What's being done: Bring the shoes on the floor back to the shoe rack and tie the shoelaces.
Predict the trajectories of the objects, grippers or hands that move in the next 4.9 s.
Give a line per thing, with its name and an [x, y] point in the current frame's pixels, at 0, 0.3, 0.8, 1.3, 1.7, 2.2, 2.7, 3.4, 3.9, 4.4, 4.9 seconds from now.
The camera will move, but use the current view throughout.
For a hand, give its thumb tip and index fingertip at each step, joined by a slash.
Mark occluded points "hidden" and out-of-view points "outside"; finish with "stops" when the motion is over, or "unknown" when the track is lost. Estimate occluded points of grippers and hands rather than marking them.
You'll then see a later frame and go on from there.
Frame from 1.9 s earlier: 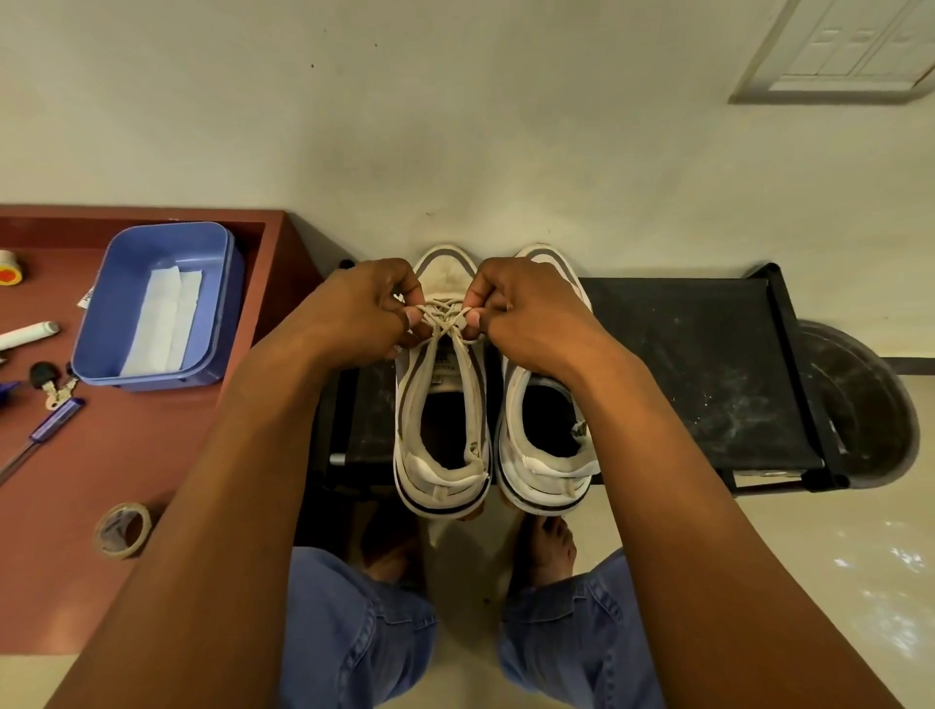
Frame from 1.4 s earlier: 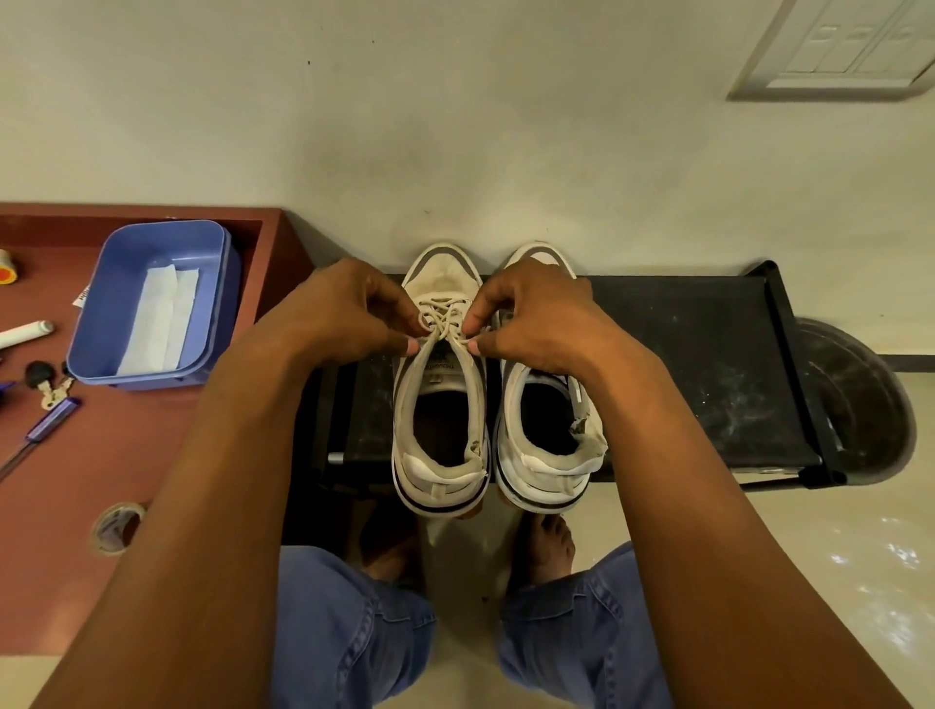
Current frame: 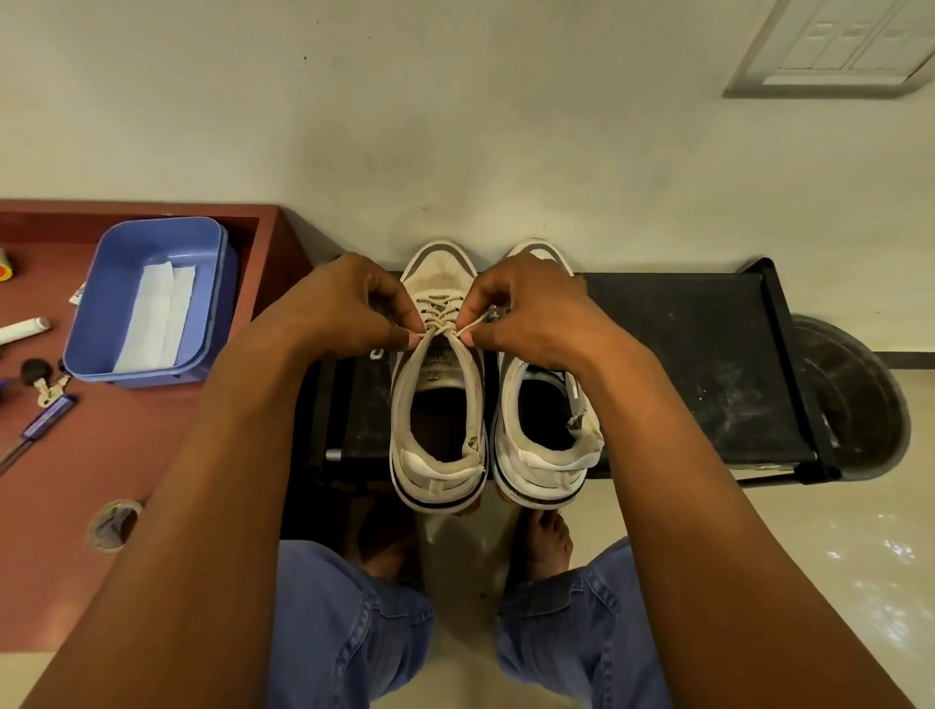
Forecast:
left hand: [419, 339]/[424, 328] [410, 331]/[413, 326] [420, 323]/[424, 316] [434, 283]/[429, 259] [436, 266]/[429, 245] [438, 232]/[441, 207] [457, 279]/[461, 261] [446, 277]/[447, 271] [427, 272]/[435, 269] [427, 275]/[434, 273] [431, 282]/[434, 283]
right hand: [460, 335]/[458, 325] [476, 321]/[480, 325] [462, 314]/[462, 311] [454, 295]/[449, 272] [457, 286]/[446, 257] [432, 270]/[429, 273] [454, 268]/[482, 247] [454, 287]/[448, 265] [448, 286]/[447, 258] [426, 289]/[443, 281] [483, 249]/[499, 231]

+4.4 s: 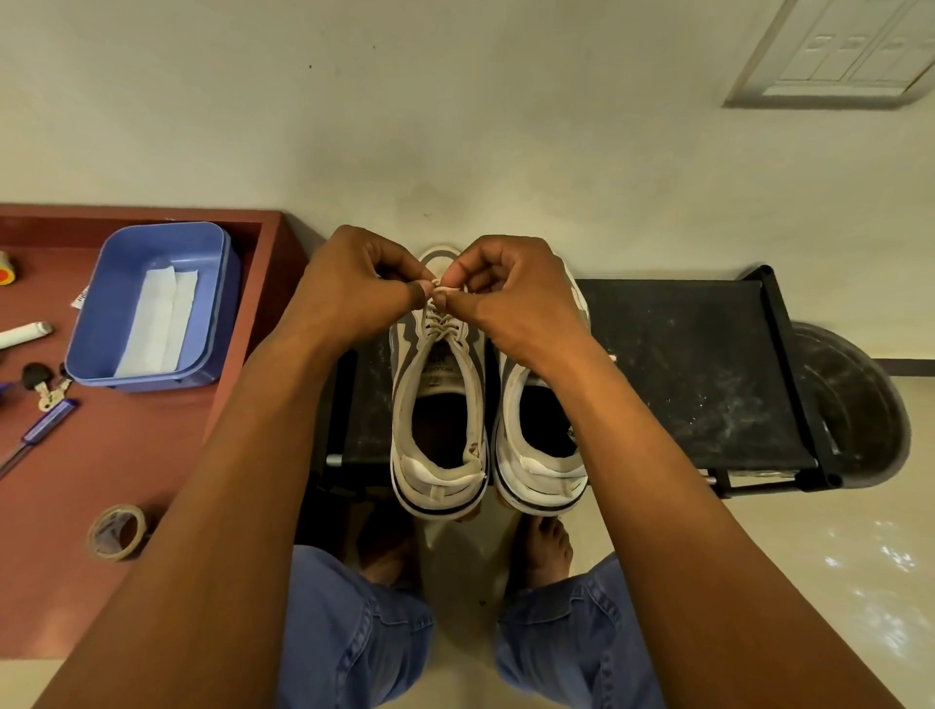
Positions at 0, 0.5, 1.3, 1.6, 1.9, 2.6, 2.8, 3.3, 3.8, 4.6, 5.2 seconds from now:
left hand: [429, 281]/[435, 279] [433, 288]/[435, 290] [424, 304]/[429, 307] [411, 311]/[410, 317] [384, 341]/[374, 350] [424, 340]/[431, 331] [425, 342]/[429, 335] [426, 332]/[425, 342] [417, 327]/[408, 342] [422, 300]/[415, 328] [436, 285]/[432, 286]
right hand: [428, 296]/[444, 288] [485, 256]/[501, 238] [478, 297]/[457, 272] [497, 305]/[481, 302] [516, 304]/[515, 313] [450, 328]/[445, 323] [451, 334]/[457, 331] [469, 343]/[462, 340] [483, 328]/[483, 330] [475, 315]/[478, 330] [455, 276]/[448, 280]

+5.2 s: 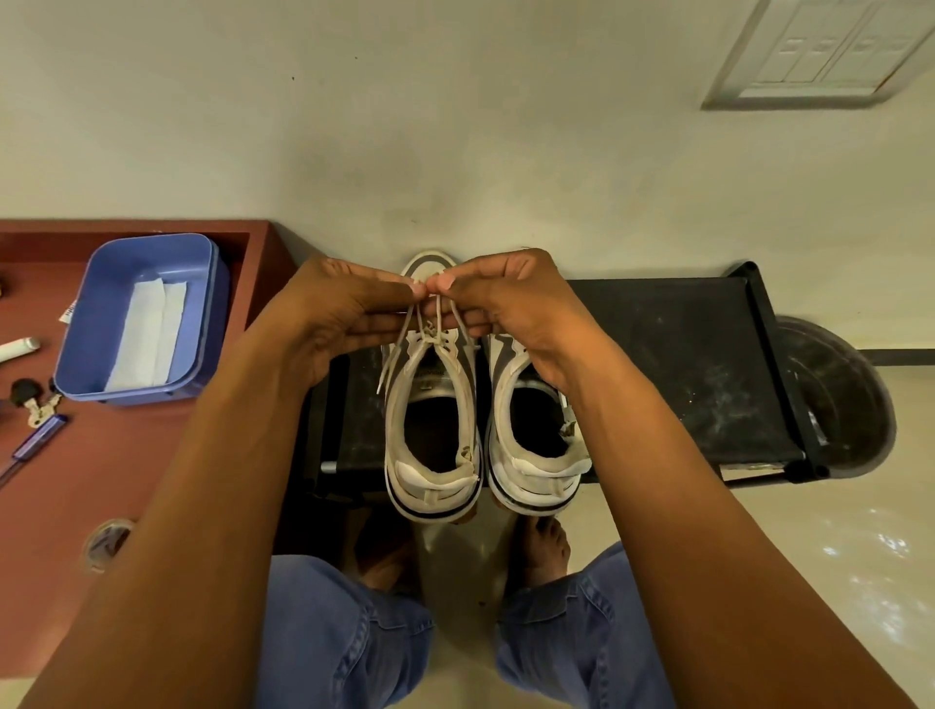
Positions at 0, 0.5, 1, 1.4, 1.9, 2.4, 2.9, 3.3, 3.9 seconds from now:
left hand: [424, 291]/[420, 292] [416, 309]/[422, 295] [423, 303]/[421, 287] [428, 310]/[425, 288] [433, 310]/[423, 290] [437, 319]/[439, 296] [427, 309]/[419, 288] [427, 324]/[421, 291] [425, 325]/[411, 280]
right hand: [442, 282]/[435, 286] [434, 311]/[439, 275] [448, 316]/[436, 273] [430, 334]/[434, 277] [425, 344]/[423, 280] [431, 296]/[434, 294] [430, 316]/[440, 290] [433, 318]/[442, 279] [430, 324]/[437, 317]

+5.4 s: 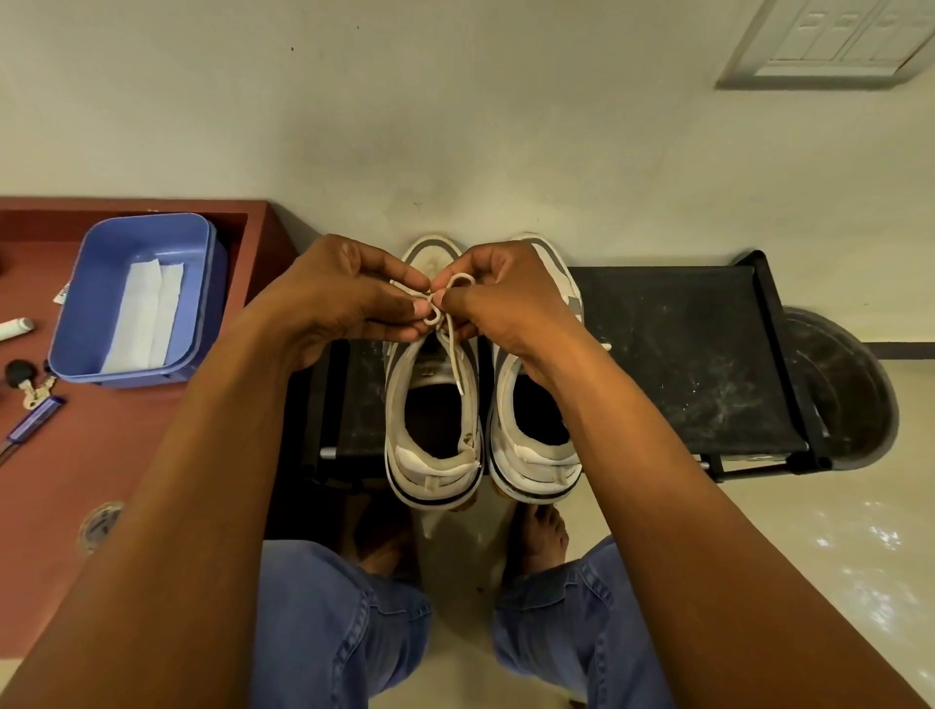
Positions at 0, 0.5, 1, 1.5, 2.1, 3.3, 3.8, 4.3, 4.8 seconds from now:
white and grey sneaker: [432, 373] [432, 372] [434, 373] [433, 372] [433, 372] [432, 373] [433, 373] [435, 379] [436, 412]
left hand: [424, 311]/[426, 293] [436, 313]/[424, 310] [443, 312]/[430, 303] [440, 304]/[430, 320] [437, 279]/[427, 311] [413, 279]/[406, 308] [418, 276]/[408, 299] [417, 284]/[415, 280] [489, 463]/[456, 435]
right hand: [443, 299]/[437, 289] [438, 305]/[435, 294] [449, 304]/[446, 302] [435, 299]/[442, 294] [438, 302]/[441, 293] [450, 359]/[447, 350] [449, 357]/[444, 345] [482, 291]/[470, 289] [496, 432]/[506, 393]

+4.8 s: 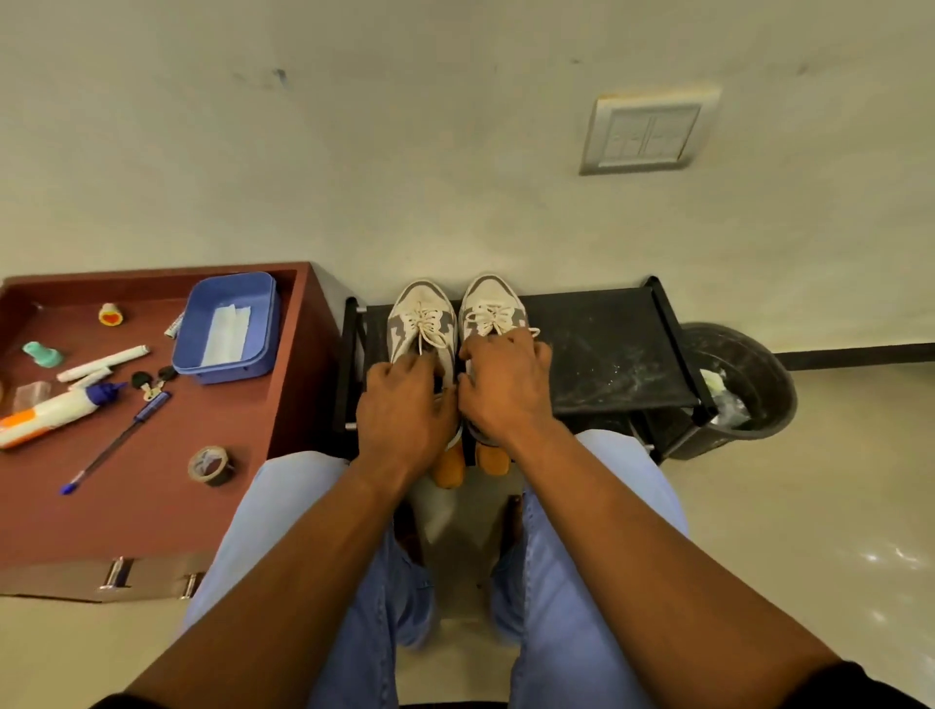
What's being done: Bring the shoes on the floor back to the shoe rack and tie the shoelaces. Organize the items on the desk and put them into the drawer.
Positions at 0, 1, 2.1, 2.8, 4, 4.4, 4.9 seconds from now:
white and grey sneaker: [422, 363] [421, 358] [564, 339] [573, 348] [582, 356] stops
white and grey sneaker: [497, 355] [496, 356] [649, 344] [656, 351] [653, 347] [653, 347] hidden
left hand: [456, 388]/[437, 383] [443, 420]/[440, 413] [617, 391]/[607, 386] [622, 408]/[615, 397] [363, 410]/[350, 404] [127, 498]/[128, 486] [91, 623]/[101, 561]
right hand: [461, 373]/[467, 354] [492, 404]/[490, 393] [647, 397]/[653, 391] [662, 411]/[659, 394] [388, 363]/[391, 344] [111, 484]/[105, 459] [74, 564]/[77, 521]

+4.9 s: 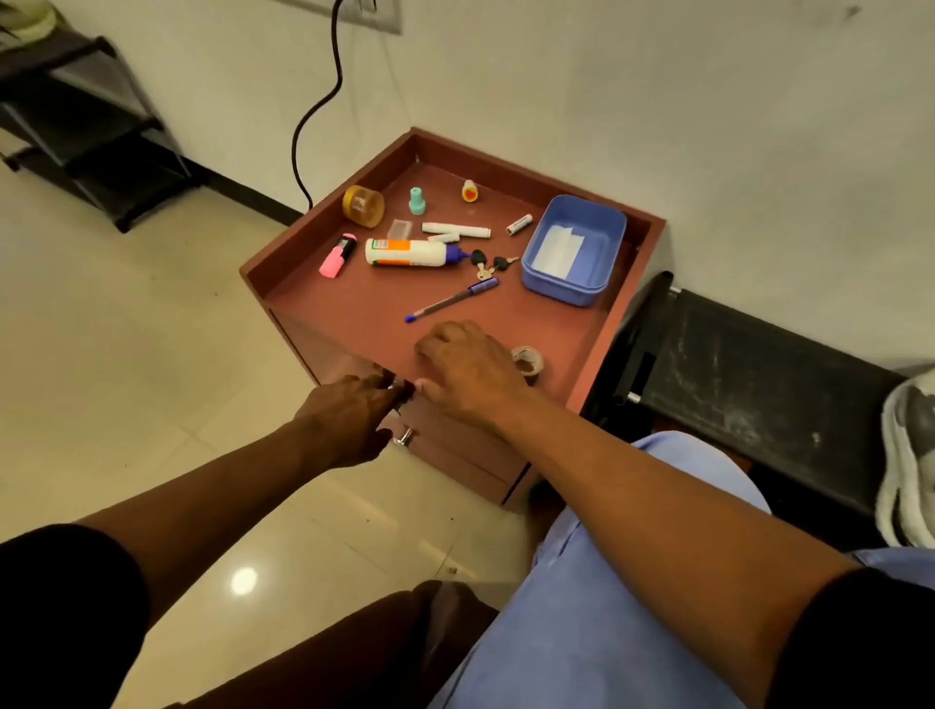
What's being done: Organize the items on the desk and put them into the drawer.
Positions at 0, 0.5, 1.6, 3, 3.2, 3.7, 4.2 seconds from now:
red-brown wooden drawer: [397, 392] [399, 396] [372, 421] [361, 442] [360, 440] [374, 446] [374, 446]
left hand: [393, 430]/[410, 387] [395, 446]/[402, 402] [412, 447]/[403, 425] [383, 480]/[358, 497] [382, 485]/[365, 498] [430, 356]/[428, 355] [452, 295]/[446, 293]
right hand: [415, 383]/[421, 350] [421, 388]/[423, 342] [419, 388]/[422, 346] [424, 390]/[424, 342] [427, 395]/[426, 349] [501, 371]/[496, 326] [521, 361]/[519, 339]

